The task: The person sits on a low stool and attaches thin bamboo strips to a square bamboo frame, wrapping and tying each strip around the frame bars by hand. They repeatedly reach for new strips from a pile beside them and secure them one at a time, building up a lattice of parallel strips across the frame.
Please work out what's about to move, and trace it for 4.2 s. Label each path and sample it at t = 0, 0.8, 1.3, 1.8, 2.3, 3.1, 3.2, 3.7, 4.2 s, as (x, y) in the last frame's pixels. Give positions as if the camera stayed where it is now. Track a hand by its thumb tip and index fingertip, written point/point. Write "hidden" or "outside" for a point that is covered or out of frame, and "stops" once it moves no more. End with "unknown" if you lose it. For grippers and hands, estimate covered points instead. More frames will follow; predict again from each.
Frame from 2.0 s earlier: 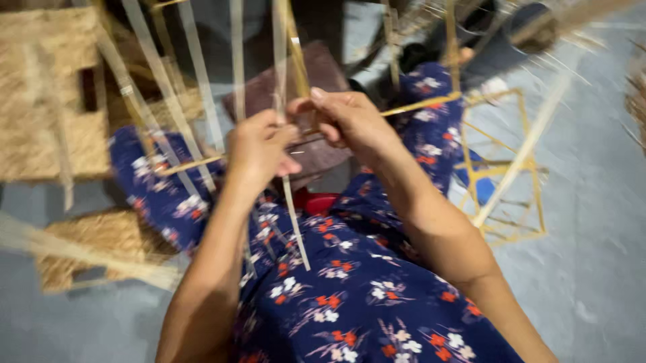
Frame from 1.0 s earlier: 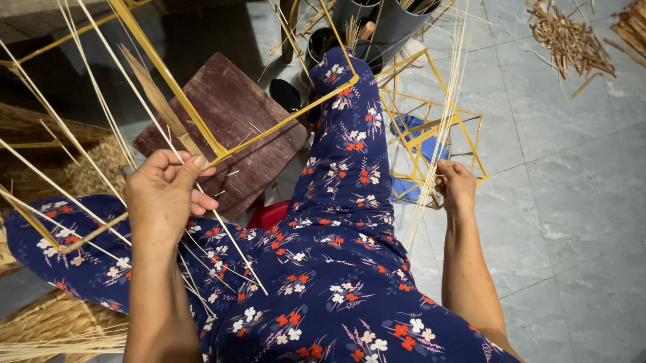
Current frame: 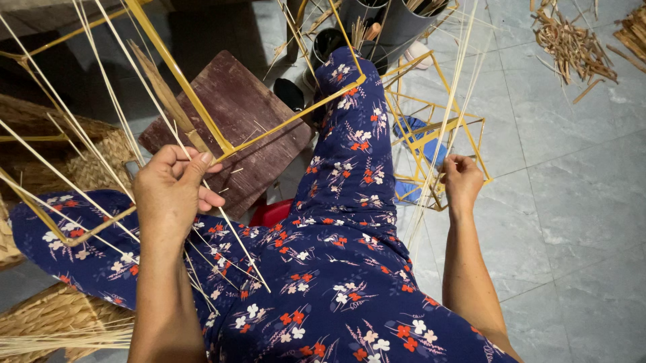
yellow box-shaped frame with attached strips: (192, 99) (194, 103) (194, 99) (195, 97) (197, 96) (206, 112) (205, 110) (202, 104) (203, 96)
thin pale bamboo strip: (467, 101) (488, 87) hidden hidden hidden (219, 157) (221, 160) stops
flat tan dried fibre strip: (170, 101) (168, 106) (178, 99) (166, 102) (165, 102) (182, 111) (181, 109) (177, 108) (226, 159)
left hand: (207, 153)/(205, 158) (204, 154)/(204, 156) (206, 148)/(203, 151) (200, 150)/(201, 147) (202, 151)/(201, 149) (206, 151)/(195, 146) (205, 151)/(193, 146) (205, 150)/(191, 144) (207, 147)/(217, 142)
right hand: (447, 156)/(445, 158) (473, 154)/(472, 152) (473, 74)/(455, 97) unknown

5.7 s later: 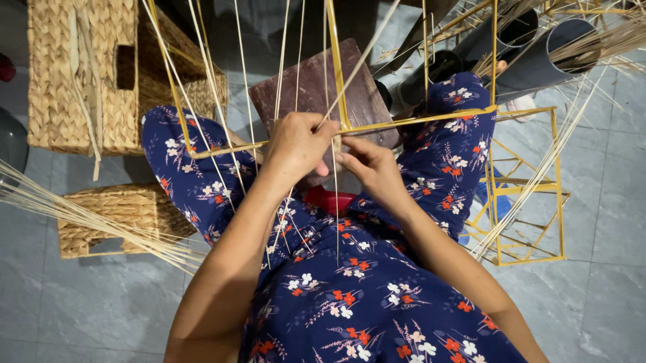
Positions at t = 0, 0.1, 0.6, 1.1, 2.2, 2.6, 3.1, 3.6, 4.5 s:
thin pale bamboo strip: (331, 136) (332, 134) (330, 129) (329, 128) (319, 132) (324, 131) (330, 133) stops
flat tan dried fibre strip: (337, 146) (340, 144) (353, 116) (348, 111) (330, 105) (344, 134) (354, 165) (364, 135) (364, 97)
left hand: (334, 121)/(333, 138) (334, 121)/(334, 136) (321, 127)/(321, 113) (337, 132)/(330, 119) (340, 134)/(342, 129) (339, 133)/(337, 121) (339, 136)/(336, 126) (338, 134)/(331, 122) (354, 125)/(346, 123)
right hand: (343, 158)/(339, 143) (344, 153)/(339, 147) (368, 110)/(352, 118) (361, 103)/(347, 114) (373, 144)/(361, 142) (357, 154)/(348, 143) (350, 156)/(344, 156) (379, 133)/(367, 141) (361, 133)/(361, 103)

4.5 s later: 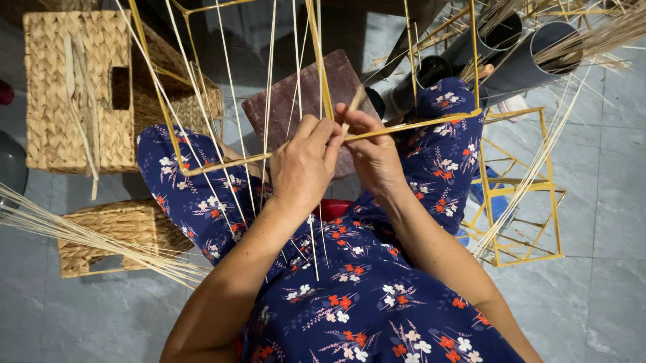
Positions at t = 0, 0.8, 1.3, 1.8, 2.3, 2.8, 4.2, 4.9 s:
yellow box-shaped frame with attached strips: (322, 73) (322, 75) (322, 74) (323, 73) (323, 74) (320, 81) (322, 75) (324, 86)
flat tan dried fibre strip: (352, 107) (356, 137) (349, 114) (351, 145) hidden hidden hidden hidden
left hand: (342, 136)/(334, 134) (341, 142)/(340, 134) (346, 131)/(336, 130) (337, 148)/(344, 136) (349, 137)/(346, 131) (344, 137)/(340, 139) (347, 130)/(345, 132) (348, 132)/(341, 125)
right hand: (351, 142)/(350, 113) (369, 142)/(355, 148) (354, 143)/(355, 118) (358, 151)/(353, 160) (492, 154)/(479, 155) (517, 222)/(513, 221) (554, 28)/(540, 42) (382, 126)/(379, 131)

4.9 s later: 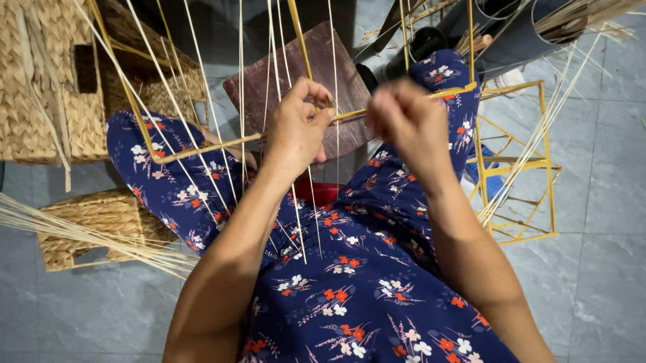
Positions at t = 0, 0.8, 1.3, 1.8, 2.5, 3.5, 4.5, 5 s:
yellow box-shaped frame with attached strips: (305, 58) (306, 60) (306, 56) (306, 55) (305, 54) (305, 38) (307, 2) outside
thin pale bamboo strip: (301, 129) (302, 130) (301, 127) (300, 127) (301, 128) (305, 118) (321, 98) (320, 99)
thin pale bamboo strip: (336, 106) (337, 121) (338, 119) (338, 121) (336, 121) (339, 105) (349, 99) (346, 99)
flat tan dried fibre strip: (31, 86) (31, 86) (31, 86) (31, 86) (31, 86) (31, 86) (31, 86) (16, 62)
left hand: (333, 110)/(325, 103) (333, 111)/(324, 94) (327, 109)/(322, 57) (332, 104)/(345, 96) (336, 111)/(338, 114) (340, 101)/(341, 108) (17, 94)/(10, 89) (31, 99)/(24, 99)
right hand: (370, 103)/(367, 108) (340, 148)/(339, 155) (346, 121)/(337, 97) (335, 112)/(328, 99) (350, 122)/(345, 121) (349, 113)/(354, 105) (355, 91)/(355, 90) (351, 96)/(351, 94)

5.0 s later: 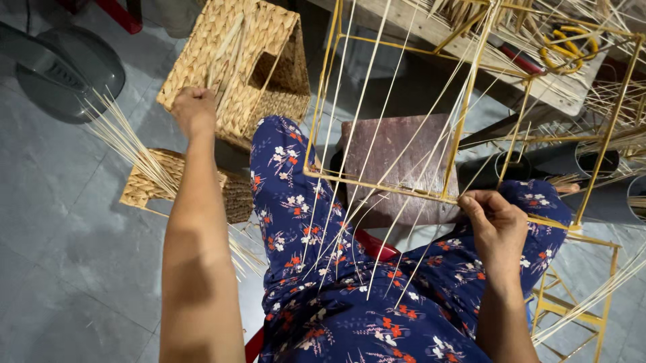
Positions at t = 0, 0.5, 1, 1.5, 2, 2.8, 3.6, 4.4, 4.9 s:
yellow box-shaped frame with attached strips: (466, 106) (461, 130) (450, 140) (453, 139) (456, 141) (453, 149) stops
thin pale bamboo strip: (436, 187) (426, 196) (419, 197) (426, 195) (424, 195) (423, 203) stops
thin pale bamboo strip: (459, 198) (455, 205) (449, 208) (456, 202) (458, 205) stops
flat tan dried fibre strip: (222, 55) (367, 140) (460, 209) (455, 207) (451, 209) (496, 221) (484, 222) (533, 243) (550, 226)
left hand: (213, 82)/(207, 80) (326, 209)/(326, 204) (437, 259)/(425, 250) (451, 207)/(459, 185) (449, 204)/(454, 195) (452, 202)/(455, 205) (462, 211)/(461, 210) (461, 206)/(452, 209) (460, 210)/(460, 199)
right hand: (467, 198)/(465, 195) (467, 204)/(472, 203) (462, 211)/(464, 208) (460, 208)/(462, 203) (477, 207)/(472, 199) (539, 244)/(539, 236) (504, 231)/(508, 225) (473, 237)/(482, 220) (483, 218)/(484, 212)

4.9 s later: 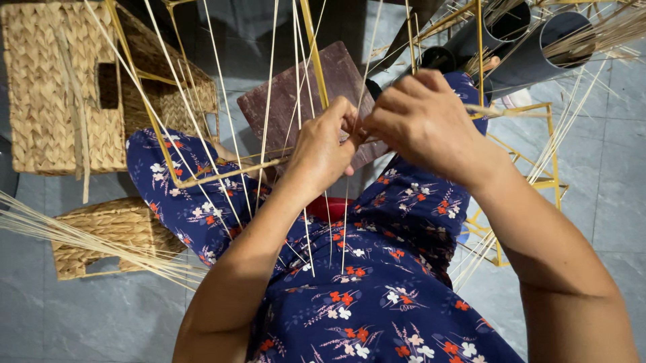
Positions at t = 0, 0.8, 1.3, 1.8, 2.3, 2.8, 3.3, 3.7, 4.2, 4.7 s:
yellow box-shaped frame with attached strips: (320, 76) (320, 75) (318, 75) (317, 75) (320, 81) (320, 84) (314, 85) (302, 67) stops
thin pale bamboo strip: (352, 136) (354, 139) (351, 143) (349, 140) (350, 143) (350, 147) (344, 143) (331, 131) stops
flat tan dried fibre strip: (444, 113) (353, 80) (363, 155) (397, 124) (362, 86) (375, 152) (396, 133) (347, 71) stops
left hand: (358, 136)/(353, 125) (362, 129)/(352, 123) (360, 116)/(356, 135) (364, 140)/(357, 133) (363, 133)/(354, 132) (360, 130)/(362, 137) (358, 138)/(361, 135) (351, 135)/(349, 139) (347, 133)/(343, 135) (350, 132)/(345, 135)
right hand: (377, 135)/(374, 129) (369, 146)/(366, 115) (365, 167)/(364, 165) (403, 90)/(388, 98) (367, 159)/(373, 120) (387, 158)/(380, 171) (399, 86)/(373, 89) (546, 196)/(540, 193) (501, 216)/(497, 218) (503, 209)/(498, 212)

